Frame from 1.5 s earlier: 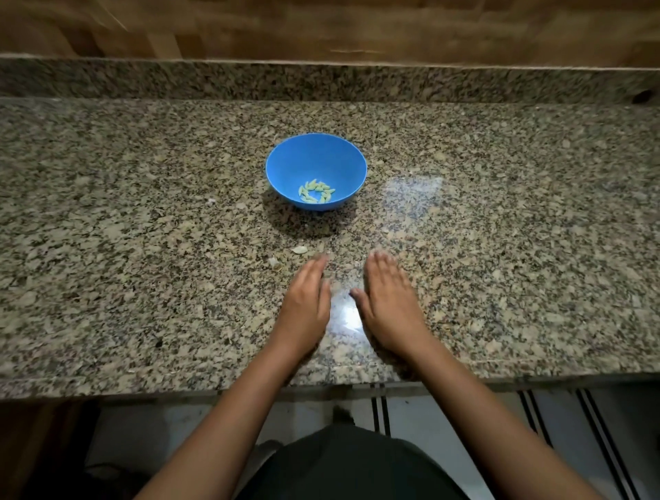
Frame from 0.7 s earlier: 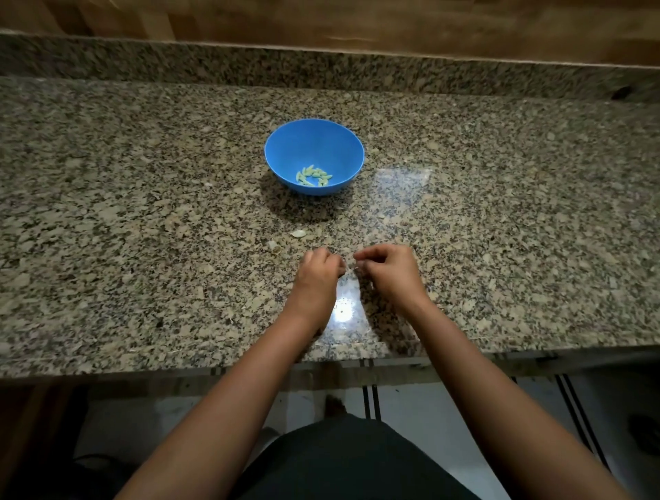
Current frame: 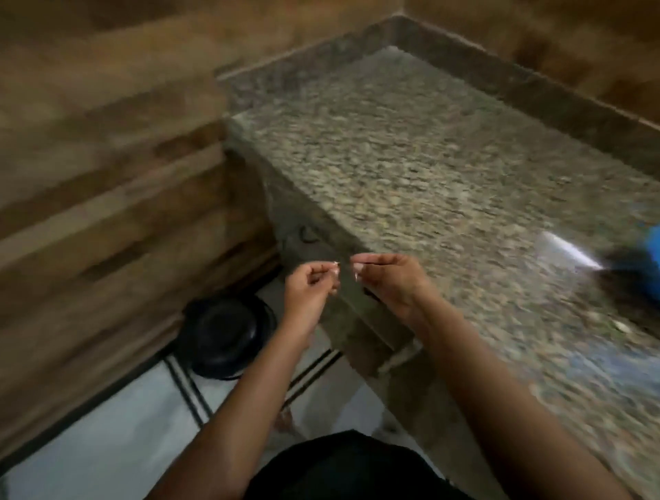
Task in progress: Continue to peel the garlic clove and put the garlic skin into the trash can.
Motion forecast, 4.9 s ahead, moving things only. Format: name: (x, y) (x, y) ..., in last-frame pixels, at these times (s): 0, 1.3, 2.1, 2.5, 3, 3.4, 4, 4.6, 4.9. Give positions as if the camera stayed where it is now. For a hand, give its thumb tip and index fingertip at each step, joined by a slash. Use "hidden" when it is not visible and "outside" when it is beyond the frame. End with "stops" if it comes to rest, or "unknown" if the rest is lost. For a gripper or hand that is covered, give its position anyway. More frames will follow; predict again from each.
garlic clove: (622, 327) hidden hidden hidden hidden hidden (628, 324) (659, 338) outside
left hand: (335, 269)/(338, 269) (206, 280)/(223, 290) (298, 198)/(307, 196) (586, 254)/(600, 260) outside outside (635, 324)/(638, 312) outside outside
right hand: (355, 272)/(349, 266) (210, 291)/(214, 302) (346, 203)/(337, 199) (633, 281)/(624, 272) outside outside outside outside/(650, 341) outside

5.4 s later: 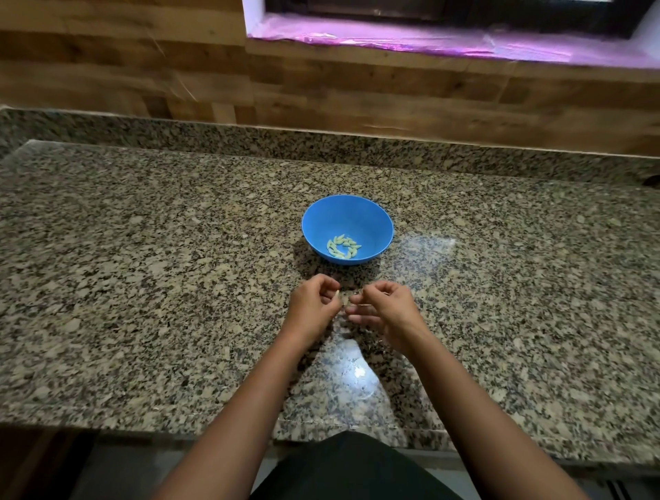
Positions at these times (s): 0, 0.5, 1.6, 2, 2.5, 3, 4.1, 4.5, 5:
garlic clove: (360, 293) hidden (367, 302) (369, 300) (369, 304) (371, 297) (366, 307) (367, 303) (374, 303)
left hand: (339, 293)/(338, 286) (361, 335)/(355, 320) (364, 291)/(365, 309) (369, 282)/(377, 299) (368, 289)/(377, 306) (365, 287)/(362, 302) (368, 294)/(360, 311) (365, 284)/(363, 306) (365, 300)/(368, 303)
right hand: (360, 290)/(361, 291) (383, 310)/(382, 315) (369, 303)/(366, 303) (376, 299)/(373, 306) (380, 308)/(378, 311) (373, 299)/(365, 306) (368, 306)/(362, 312) (373, 302)/(367, 311) (378, 307)/(375, 304)

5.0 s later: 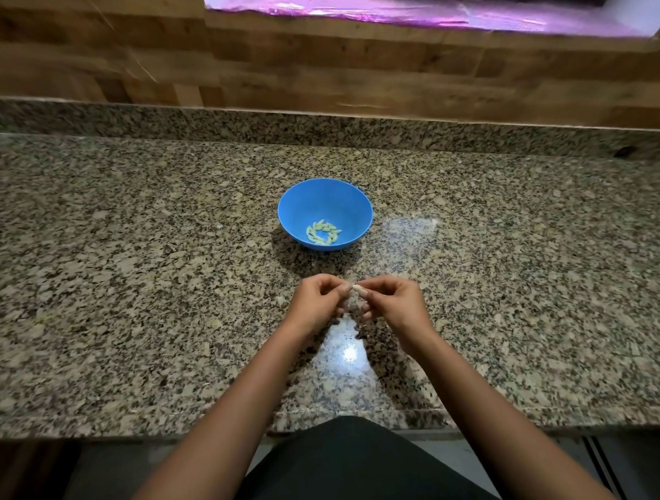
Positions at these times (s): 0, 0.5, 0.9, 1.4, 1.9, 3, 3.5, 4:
garlic clove: (356, 288) (354, 288) (354, 281) (354, 284) (357, 286) (370, 282) (391, 261) hidden
left hand: (347, 285)/(350, 288) (350, 287)/(352, 287) (349, 281)/(353, 284) (358, 285)/(354, 285) (355, 282)/(351, 284) (351, 283)/(349, 274) (355, 286)/(345, 289) (340, 301)/(337, 286)
right hand: (359, 292)/(357, 289) (360, 289)/(356, 287) (367, 287)/(357, 281) (358, 287)/(355, 284) (357, 288)/(353, 281) (373, 280)/(362, 278) (393, 259)/(390, 259) (350, 276)/(347, 258)

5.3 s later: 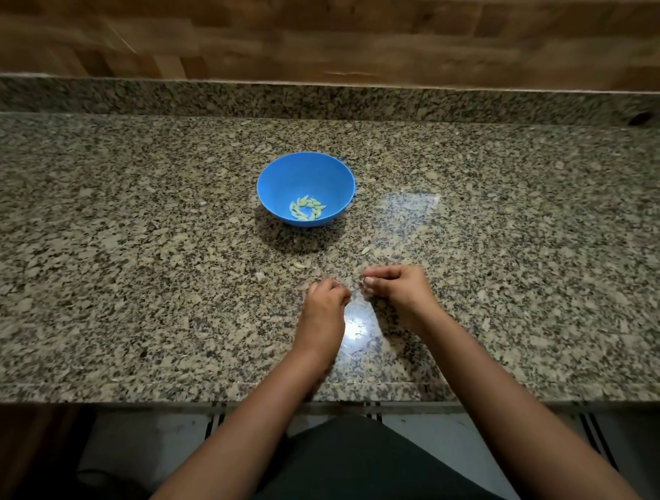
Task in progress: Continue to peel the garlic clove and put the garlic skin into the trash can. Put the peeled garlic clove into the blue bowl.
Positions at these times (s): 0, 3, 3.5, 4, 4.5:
left hand: (345, 291)/(350, 283) outside outside (179, 241)/(202, 239) (298, 235)/(304, 235)
right hand: (366, 284)/(362, 278) outside outside (228, 238)/(221, 239) (354, 245)/(361, 245)

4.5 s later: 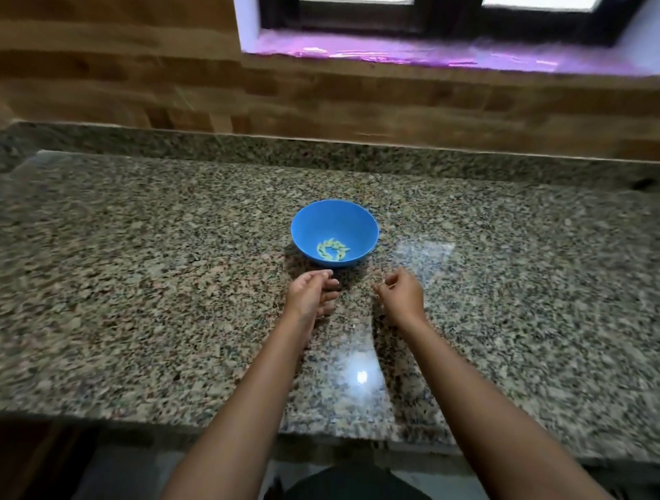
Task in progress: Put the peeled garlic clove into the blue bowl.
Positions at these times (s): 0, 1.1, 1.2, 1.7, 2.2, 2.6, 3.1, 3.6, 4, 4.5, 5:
garlic clove: hidden hidden (340, 303) (346, 306) (352, 309) (357, 311) (349, 298) stops
left hand: (326, 274)/(332, 275) (329, 298)/(323, 297) (339, 298)/(336, 297) (355, 338)/(345, 304) (355, 337)/(341, 304) (354, 300)/(350, 315) (348, 285)/(349, 303) (345, 287)/(346, 306) (342, 290)/(340, 308) (341, 288)/(344, 305) (343, 285)/(345, 306)
right hand: (376, 286)/(383, 286) (346, 300)/(341, 289) (342, 307)/(337, 290) (367, 314)/(363, 318) (365, 320)/(364, 320) (355, 312)/(353, 312) (354, 300)/(354, 313) (357, 304)/(351, 312) (351, 306)/(344, 312) (351, 305)/(344, 311) (355, 301)/(350, 309)

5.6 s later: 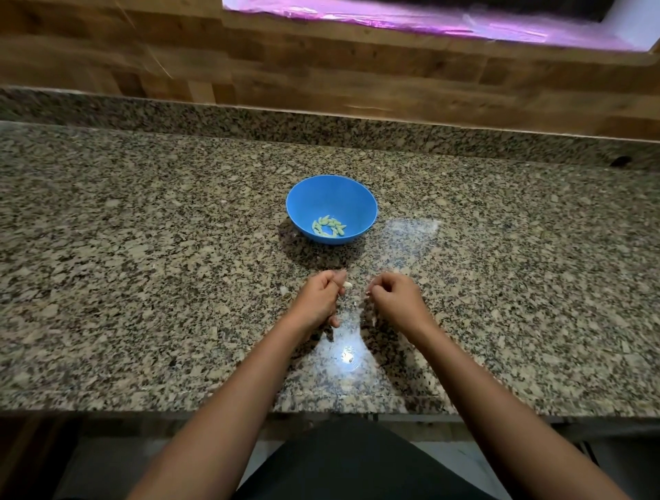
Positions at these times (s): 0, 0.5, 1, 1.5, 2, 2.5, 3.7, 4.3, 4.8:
left hand: (345, 270)/(344, 290) (342, 272)/(344, 290) (345, 271)/(342, 286) (344, 276)/(347, 283) (348, 280)/(349, 280) (350, 276)/(350, 277) (351, 280)/(350, 281) (343, 288)/(338, 283) (355, 280)/(342, 269)
right hand: (376, 288)/(367, 294) (362, 285)/(361, 286) (350, 283)/(346, 290) (352, 287)/(350, 284) (348, 281)/(351, 280) (355, 281)/(354, 278) (357, 284)/(352, 283) (361, 280)/(352, 283) (360, 285)/(363, 278)

